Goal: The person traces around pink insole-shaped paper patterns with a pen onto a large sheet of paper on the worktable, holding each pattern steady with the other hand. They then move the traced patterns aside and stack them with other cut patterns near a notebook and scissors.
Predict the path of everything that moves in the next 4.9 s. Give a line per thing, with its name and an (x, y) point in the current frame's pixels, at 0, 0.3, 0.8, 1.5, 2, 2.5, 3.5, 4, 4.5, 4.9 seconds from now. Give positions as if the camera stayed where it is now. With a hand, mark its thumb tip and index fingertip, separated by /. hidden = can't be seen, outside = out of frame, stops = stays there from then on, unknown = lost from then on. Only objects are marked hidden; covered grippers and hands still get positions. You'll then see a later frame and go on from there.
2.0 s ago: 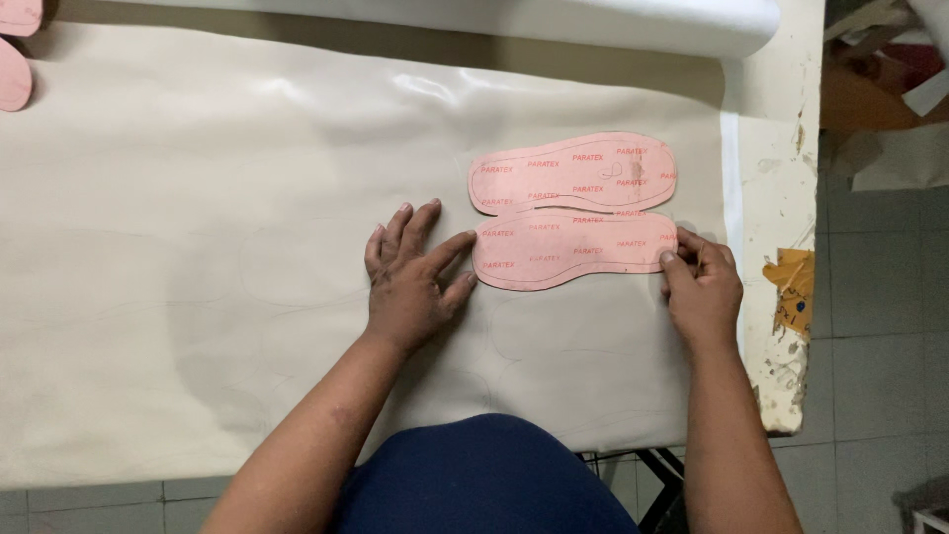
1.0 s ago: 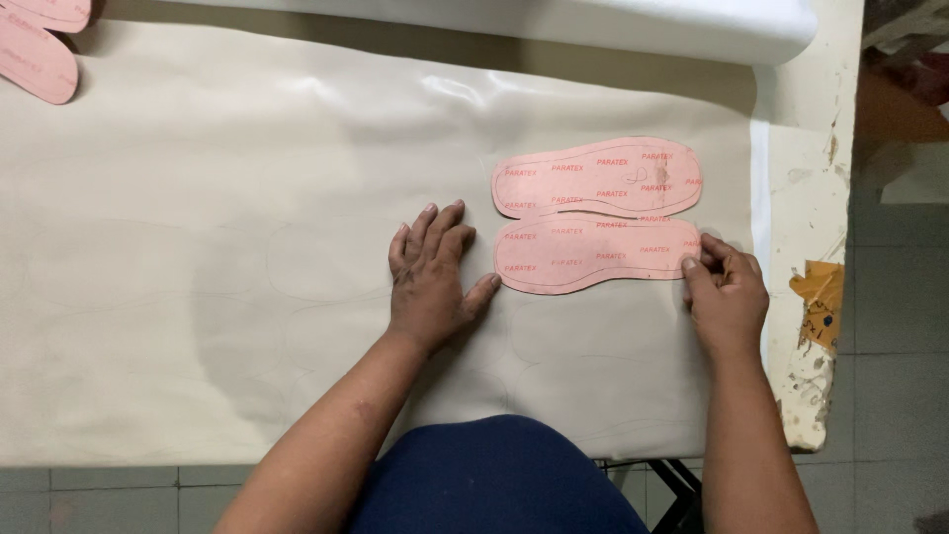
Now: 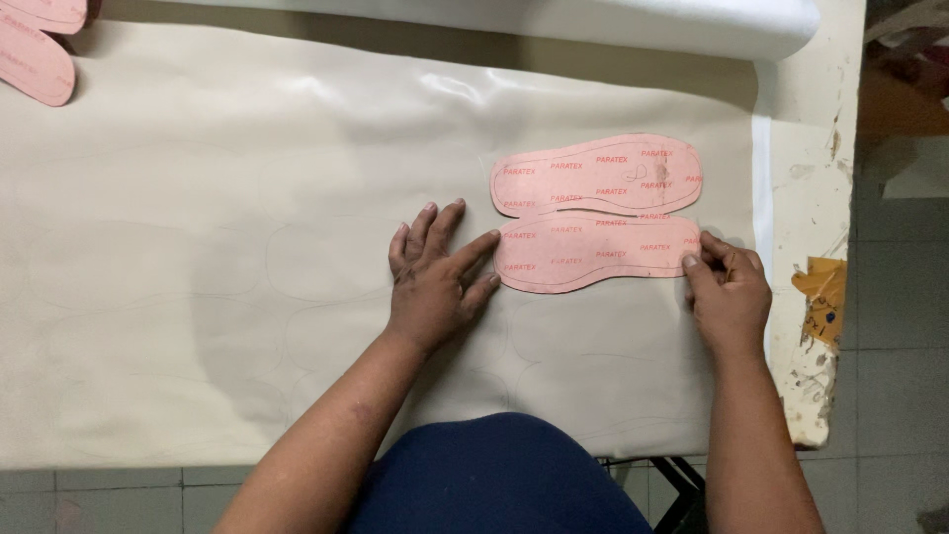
pink double-insole paper pattern: (596, 212) (596, 213) (599, 205) (606, 206) (615, 204) (599, 208) stops
thin gold pen: hidden hidden hidden (545, 202) (521, 147) (726, 148) (594, 243) (524, 294) (546, 247) (517, 232)
left hand: (496, 282)/(496, 239) (500, 279)/(506, 243) (557, 305)/(559, 267) (565, 288)/(576, 265) (566, 254)/(570, 233) (546, 267)/(606, 205) (562, 260)/(610, 233) (524, 255)/(581, 223) (566, 311)/(577, 287) (561, 320)/(567, 304)
right hand: (688, 260)/(702, 240) (687, 259)/(699, 239) (606, 226)/(596, 220) (531, 209)/(534, 208) (515, 147)/(518, 147) (720, 143)/(715, 145) (662, 282)/(664, 278) (515, 294)/(517, 283) (543, 251)/(543, 248) (511, 239)/(515, 237)

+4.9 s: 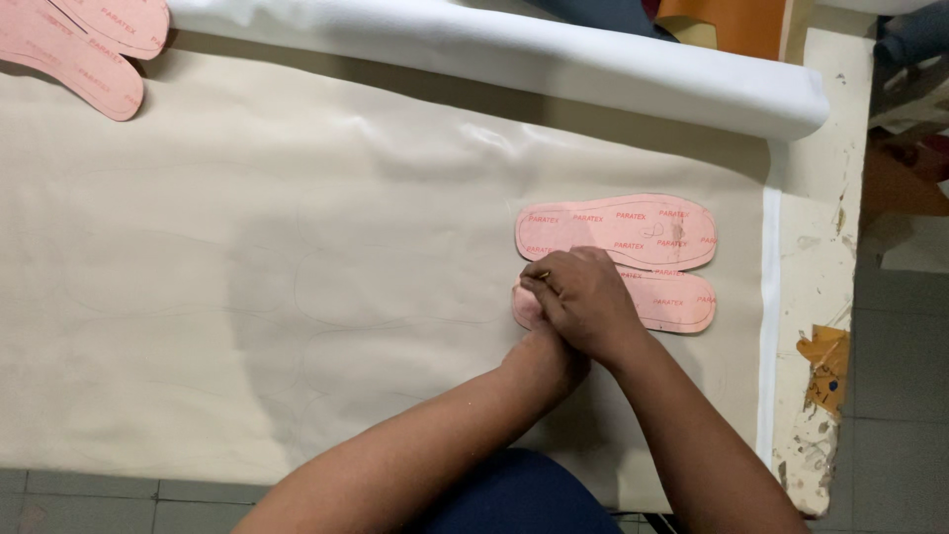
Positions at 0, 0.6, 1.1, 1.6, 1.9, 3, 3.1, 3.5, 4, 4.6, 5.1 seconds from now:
pink double-insole paper pattern: (617, 263) (615, 261) (613, 264) (589, 273) (519, 308) (487, 311) (486, 311) (485, 313) (486, 309) (440, 321) (297, 336)
thin gold pen: (537, 277) (630, 254) (695, 273) (719, 298) (732, 312) (744, 263) (743, 262) (758, 316) (741, 327) (633, 294) (553, 231)
left hand: (568, 364)/(574, 348) (569, 335)/(593, 291) (560, 336)/(589, 293) (520, 301)/(498, 266) (442, 325)/(419, 299) (404, 329)/(389, 307) (404, 329)/(388, 307) (404, 328)/(386, 308) (406, 326)/(388, 307) (350, 348)/(333, 330) (203, 381)/(189, 366)
right hand: (530, 283)/(534, 281) (618, 252)/(618, 250) (672, 267)/(673, 268) (704, 316)/(687, 311) (716, 302)/(700, 294) (718, 255)/(719, 251) (718, 255)/(719, 250) (726, 303)/(734, 303) (716, 316)/(718, 314) (610, 290)/(611, 282) (527, 228)/(530, 230)

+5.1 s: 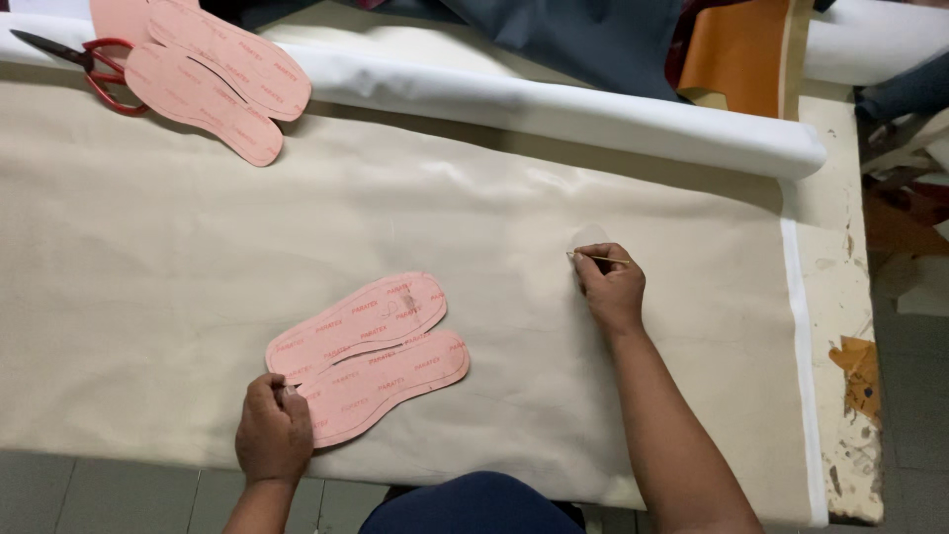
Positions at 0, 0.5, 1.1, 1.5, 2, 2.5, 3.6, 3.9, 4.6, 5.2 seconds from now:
pink double-insole paper pattern: (368, 356) (370, 356) (372, 354) (376, 352) (278, 348) (201, 339) (193, 346) (195, 346) (68, 321) (62, 324)
thin gold pen: (601, 258) (605, 265) (607, 311) (610, 309) (451, 265) (456, 248) (442, 312) (443, 310) (277, 234) (276, 244)
left hand: (289, 392)/(275, 379) (293, 391)/(280, 378) (295, 390)/(283, 377) (301, 385)/(288, 373) (208, 373)/(187, 358) (119, 358)/(101, 342) (106, 366)/(90, 350) (107, 365)/(91, 349) outside outside
right hand: (578, 256)/(580, 258) (581, 264)/(585, 266) (583, 308)/(584, 307) (584, 308)/(587, 308) (430, 263)/(435, 259) (437, 242)/(442, 241) (422, 308)/(423, 305) (423, 305)/(425, 307) (256, 232)/(264, 232) (260, 243)/(262, 245)

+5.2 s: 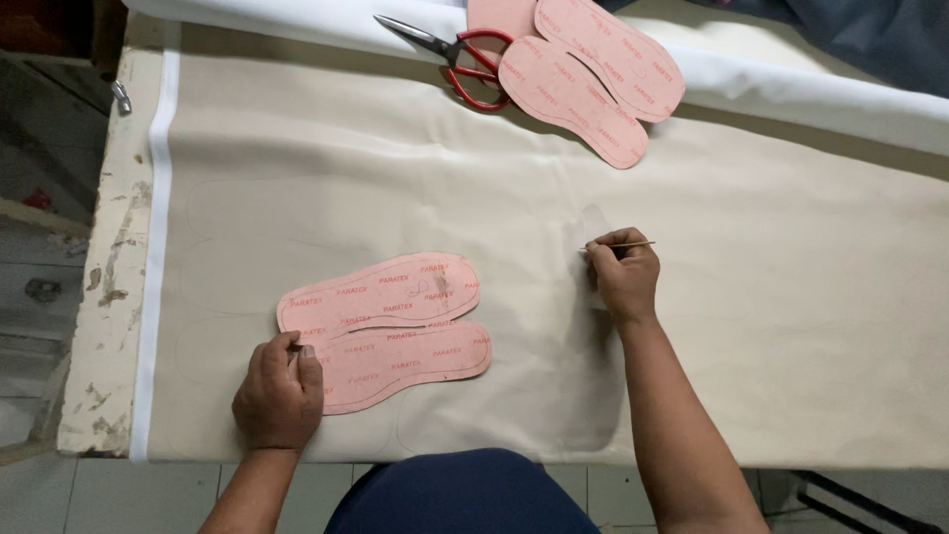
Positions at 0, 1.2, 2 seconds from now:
pink double-insole paper pattern: (384, 331) (372, 371) (376, 367)
thin gold pen: (618, 245) (528, 268) (431, 214)
left hand: (306, 354)/(292, 336) (290, 387)/(284, 372) (295, 385)/(289, 370)
right hand: (594, 243)/(598, 245) (507, 269)/(507, 261) (414, 221)/(413, 215)

